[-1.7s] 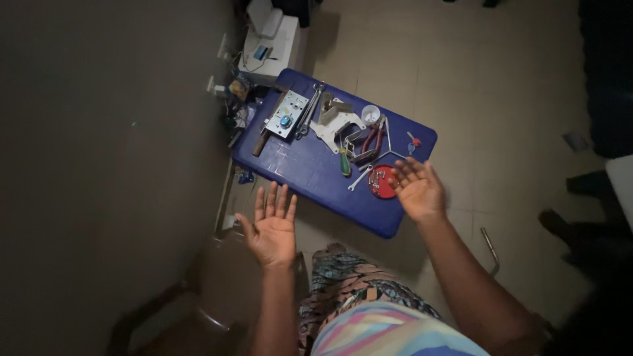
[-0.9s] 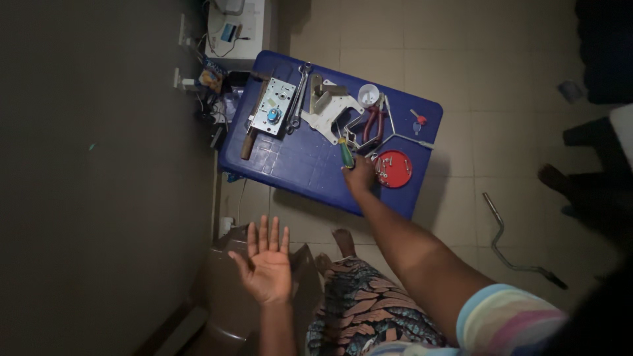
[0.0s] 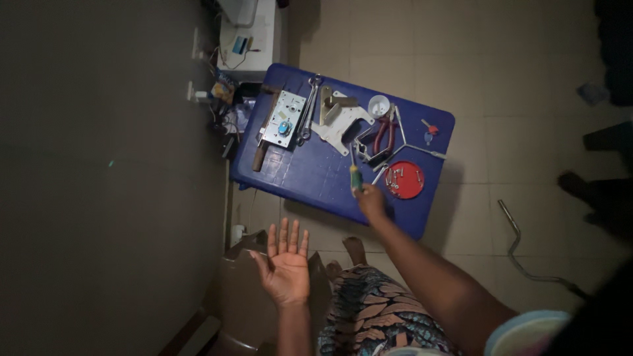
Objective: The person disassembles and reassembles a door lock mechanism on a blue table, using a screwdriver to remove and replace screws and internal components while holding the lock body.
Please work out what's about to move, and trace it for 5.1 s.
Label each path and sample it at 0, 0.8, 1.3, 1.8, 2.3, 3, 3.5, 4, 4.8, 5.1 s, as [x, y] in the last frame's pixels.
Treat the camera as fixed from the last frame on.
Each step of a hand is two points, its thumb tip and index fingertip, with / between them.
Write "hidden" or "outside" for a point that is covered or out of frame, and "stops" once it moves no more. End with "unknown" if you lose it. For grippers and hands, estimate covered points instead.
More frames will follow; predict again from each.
green and yellow screwdriver: [355, 175] [415, 188] [393, 190] [351, 191] [338, 209] [350, 230] [348, 233] [342, 245] [337, 245] [339, 235]
left hand: [249, 252]/[274, 225] [281, 201]/[306, 178] [267, 191]/[293, 173] [263, 174]/[290, 156] [263, 196]/[290, 177] [264, 202]/[285, 191] [283, 198]/[300, 193] [290, 201]/[306, 196] [291, 202]/[306, 199] [296, 195]/[312, 191]
right hand: [351, 187]/[356, 188] [408, 192]/[392, 180] [388, 189]/[379, 180] [353, 189]/[349, 166] [342, 209]/[344, 180] [355, 224]/[357, 209] [353, 228]/[355, 212] [345, 239]/[351, 224] [339, 240]/[346, 224] [341, 230]/[347, 212]

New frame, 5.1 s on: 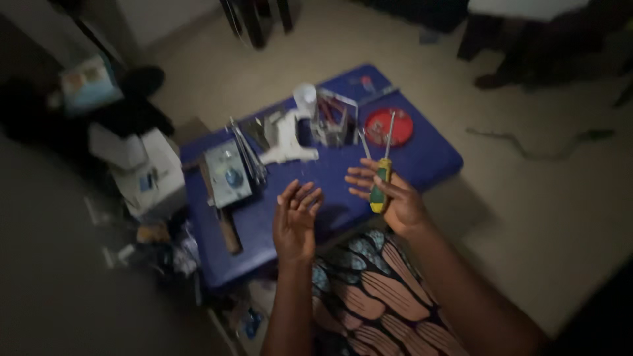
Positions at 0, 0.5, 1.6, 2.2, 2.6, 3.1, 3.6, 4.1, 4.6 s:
green and yellow screwdriver: [382, 178] [390, 142] [389, 154] [406, 136] [419, 112] [414, 113] [417, 120] [365, 113] [343, 126]
left hand: [279, 196]/[296, 180] [252, 170]/[273, 151] [241, 188]/[261, 171] [241, 181]/[258, 165] [267, 162]/[283, 152] [269, 161]/[286, 153] [268, 162]/[283, 154] [265, 164]/[279, 156] [262, 166]/[277, 159]
right hand: [377, 174]/[362, 158] [383, 140]/[369, 124] [380, 153]/[371, 141] [405, 125]/[388, 130] [413, 101]/[409, 114] [404, 107]/[404, 107] [407, 114]/[407, 112] [354, 112]/[355, 113] [334, 127]/[334, 130]

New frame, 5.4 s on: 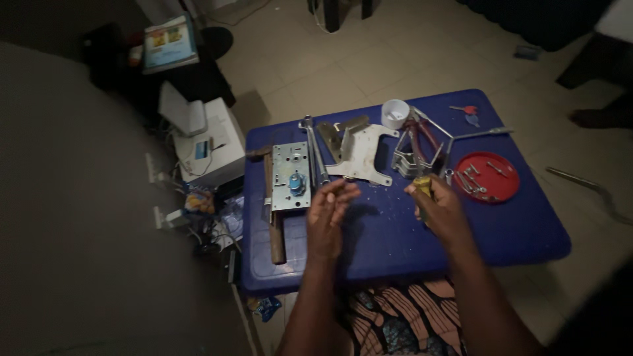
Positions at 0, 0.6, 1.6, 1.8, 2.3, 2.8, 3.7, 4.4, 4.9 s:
green and yellow screwdriver: [423, 188] [409, 202] [415, 207] [410, 214] [414, 210] [397, 206] [399, 199] [388, 207] [386, 212]
silver door lock body with blue cylinder: [291, 176] [291, 176] [292, 159] [308, 157] [390, 193] [364, 204] [355, 201] [357, 206] [354, 210]
left hand: [332, 194]/[342, 182] [326, 179]/[279, 143] [316, 185]/[266, 151] [331, 185]/[278, 148] [412, 228]/[367, 175] [325, 205]/[345, 192] [338, 198]/[342, 184] [329, 204]/[333, 191] [322, 207]/[332, 194]
right hand: [412, 188]/[409, 191] [398, 204]/[394, 205] [401, 207]/[396, 210] [394, 211]/[390, 208] [401, 207]/[394, 208] [384, 206]/[375, 203] [384, 198]/[379, 198] [375, 208]/[372, 202] [373, 214]/[369, 207]

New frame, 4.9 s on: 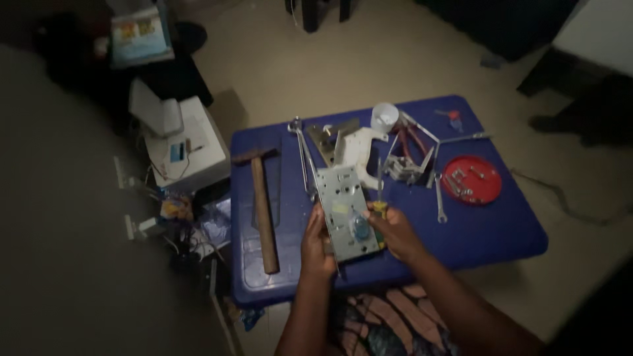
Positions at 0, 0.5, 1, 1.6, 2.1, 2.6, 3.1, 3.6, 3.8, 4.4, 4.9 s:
green and yellow screwdriver: [380, 213] [437, 177] [423, 169] [484, 115] [471, 109] [435, 100] [386, 111] [409, 171] [406, 175] [367, 138] [369, 123]
silver door lock body with blue cylinder: [347, 212] [341, 208] [343, 212] [344, 211] [345, 210] [347, 209] [343, 213] [336, 207] stops
metal clamp bracket: [405, 166] [405, 166] [399, 165] [442, 121] [437, 120] [442, 123] [448, 126] stops
small white plastic cup: [385, 117] [385, 117] [385, 117] [385, 117] [385, 117] [385, 117] [377, 119] [395, 175] [397, 181] [407, 194] [407, 194]
left hand: [319, 210]/[328, 197] [312, 210]/[320, 198] [315, 213]/[321, 202] [318, 211]/[325, 199] [318, 210]/[324, 197] [318, 210]/[325, 197] [315, 212]/[321, 200] [309, 210]/[319, 200] stops
right hand: [368, 215]/[363, 208] [411, 183]/[412, 168] [409, 174]/[418, 162] [458, 119]/[463, 115] [447, 117]/[455, 110] [417, 116]/[428, 93] [377, 129]/[385, 105] [394, 192]/[401, 155] [396, 197]/[403, 160] [363, 149]/[375, 141] [368, 134]/[377, 127]

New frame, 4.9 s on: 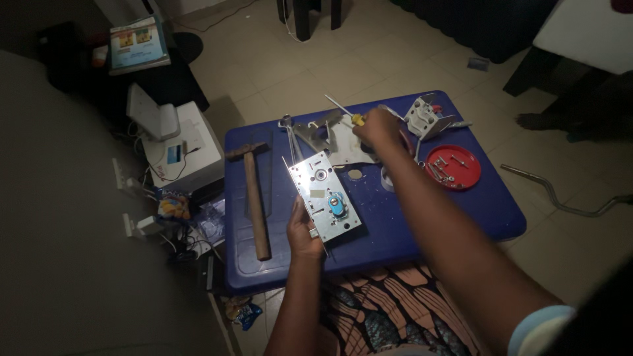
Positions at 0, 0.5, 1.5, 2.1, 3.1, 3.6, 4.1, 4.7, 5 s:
green and yellow screwdriver: [357, 120] [402, 143] [368, 170] [367, 210] [361, 207] [355, 209] [355, 209] [356, 209] [361, 217]
silver door lock body with blue cylinder: [324, 197] [322, 197] [327, 200] [323, 195] [293, 189] [307, 191] [307, 196] [308, 195] [301, 197]
small white plastic cup: [388, 179] [388, 179] [361, 170] stops
left hand: [298, 199]/[306, 191] [294, 200]/[306, 191] [301, 202]/[308, 192] [299, 202]/[304, 189] [269, 199]/[297, 177] [298, 198]/[307, 186] [309, 200]/[299, 182] [284, 199]/[306, 188] [277, 202]/[302, 183]
right hand: [356, 130]/[365, 123] [384, 164]/[398, 148] [357, 185]/[369, 151] [349, 230]/[346, 198] [359, 223]/[352, 194] [353, 226]/[348, 196] [354, 225]/[349, 197] [354, 225]/[349, 197] [359, 234]/[352, 202]

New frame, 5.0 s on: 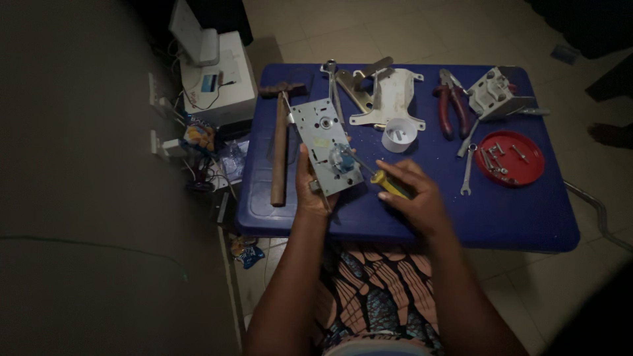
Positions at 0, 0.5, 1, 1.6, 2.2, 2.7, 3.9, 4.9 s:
green and yellow screwdriver: [386, 183] [405, 184] [426, 163] [419, 173] [405, 175] [401, 169] [401, 163] [399, 161]
silver door lock body with blue cylinder: [326, 147] [326, 142] [335, 124] [345, 118] stops
left hand: [300, 146]/[330, 133] [301, 144]/[327, 136] [306, 125]/[333, 116] [319, 119]/[341, 113] stops
right hand: [379, 200]/[380, 164] [406, 198]/[410, 181] [435, 176]/[444, 158] [426, 189]/[432, 176] [413, 190]/[417, 177] [404, 171]/[408, 156] [413, 160]/[415, 151] [417, 174]/[424, 159]

